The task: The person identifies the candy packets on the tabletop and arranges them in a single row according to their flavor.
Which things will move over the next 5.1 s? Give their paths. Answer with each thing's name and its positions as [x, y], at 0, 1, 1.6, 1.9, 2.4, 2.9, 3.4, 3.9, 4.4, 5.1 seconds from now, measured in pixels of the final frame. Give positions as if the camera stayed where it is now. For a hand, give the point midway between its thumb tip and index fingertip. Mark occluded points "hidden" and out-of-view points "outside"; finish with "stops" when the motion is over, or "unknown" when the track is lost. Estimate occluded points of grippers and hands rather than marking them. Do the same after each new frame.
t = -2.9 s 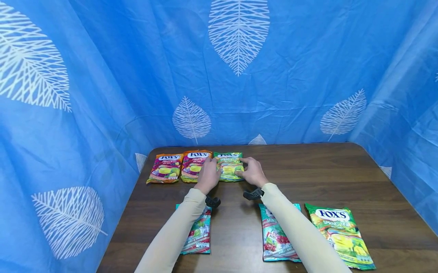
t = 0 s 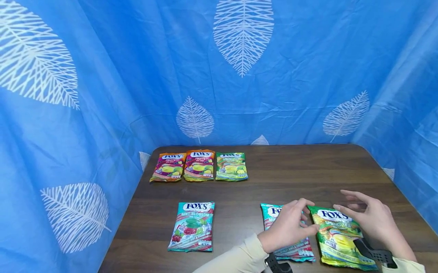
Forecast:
green Fox's Spring Tea candy packet: [341, 237] [340, 236] [341, 236] [341, 236] [341, 235] [341, 236] [341, 234] [333, 228] [318, 211] [296, 184]
left hand: [319, 218] [330, 243] [331, 243] [331, 242] [332, 240] [333, 238] [332, 234] [323, 225] [307, 207] [286, 181]
right hand: [342, 198] [355, 231] [354, 234] [353, 234] [353, 235] [354, 239] [355, 238] [346, 228] [332, 210] [309, 183]

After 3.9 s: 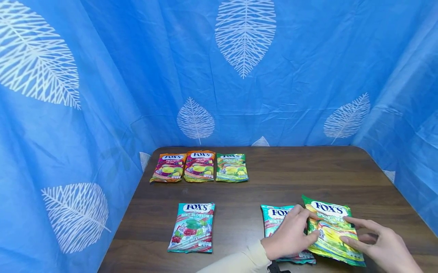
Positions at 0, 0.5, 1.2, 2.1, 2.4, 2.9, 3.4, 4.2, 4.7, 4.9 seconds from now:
green Fox's Spring Tea candy packet: [333, 230] [319, 213] [296, 186] [275, 170] [271, 166] [267, 165] [265, 166] stops
left hand: [323, 227] [308, 209] [286, 182] [266, 168] [263, 164] [259, 163] [258, 165] [257, 166] stops
right hand: [346, 230] [332, 212] [309, 185] [285, 169] [282, 165] [277, 164] stops

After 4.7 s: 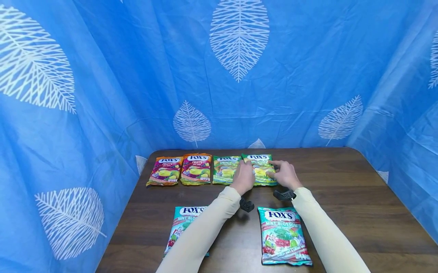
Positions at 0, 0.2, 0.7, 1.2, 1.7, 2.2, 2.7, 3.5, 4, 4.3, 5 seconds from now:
left hand: [253, 170] [253, 171] [263, 167] [266, 173] [271, 191] [269, 211] [269, 229] [269, 234] [272, 236] [273, 237] [274, 233]
right hand: [270, 168] [270, 168] [274, 166] [283, 170] [295, 184] [303, 206] [298, 220] [295, 230] stops

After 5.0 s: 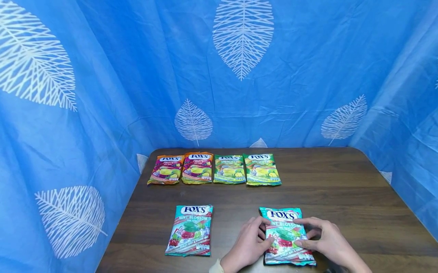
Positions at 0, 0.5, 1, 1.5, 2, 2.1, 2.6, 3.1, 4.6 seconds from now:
teal Fox's Mint Blossom candy packet: [285, 236] [288, 234] [293, 225] [297, 211] [299, 201] [300, 200] [298, 194] [300, 182] [296, 170]
left hand: [276, 234] [278, 231] [281, 223] [285, 209] [289, 200] [289, 198] [287, 193] [291, 181] [288, 171]
right hand: [297, 232] [299, 230] [304, 222] [308, 209] [311, 200] [311, 198] [309, 192] [312, 181] [307, 170]

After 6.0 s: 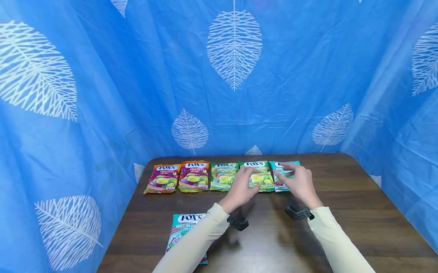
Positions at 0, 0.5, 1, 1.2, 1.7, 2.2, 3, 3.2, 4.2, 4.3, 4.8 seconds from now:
teal Fox's Mint Blossom candy packet: [185, 234] [185, 234] [185, 234] [185, 234] [185, 234] [186, 238] [187, 237] [187, 238] [195, 235] [198, 234] [217, 233]
left hand: [263, 179] [235, 196] [207, 212] [194, 217] [177, 228] [178, 231] [179, 231] [179, 232] [187, 229] [190, 229] [210, 231]
right hand: [281, 169] [246, 186] [224, 206] [220, 213] [212, 229] [205, 235] [199, 239] [199, 239] [207, 236] [210, 236] [230, 236]

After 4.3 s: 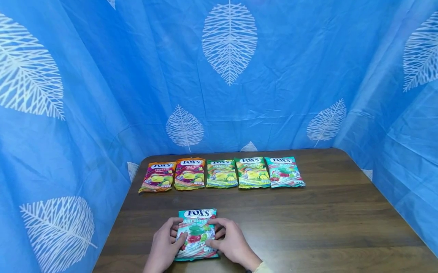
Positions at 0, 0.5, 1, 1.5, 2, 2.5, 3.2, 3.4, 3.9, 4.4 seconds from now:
teal Fox's Mint Blossom candy packet: [196, 234] [217, 233] [243, 235] [266, 233] [286, 228] [300, 212] [316, 184] [319, 179] [323, 174] [319, 172]
left hand: [187, 228] [207, 229] [233, 230] [257, 229] [277, 224] [291, 207] [306, 181] [311, 177] [316, 176] [313, 180]
right hand: [207, 234] [227, 233] [255, 233] [279, 233] [302, 226] [316, 210] [329, 184] [332, 180] [336, 175] [334, 175]

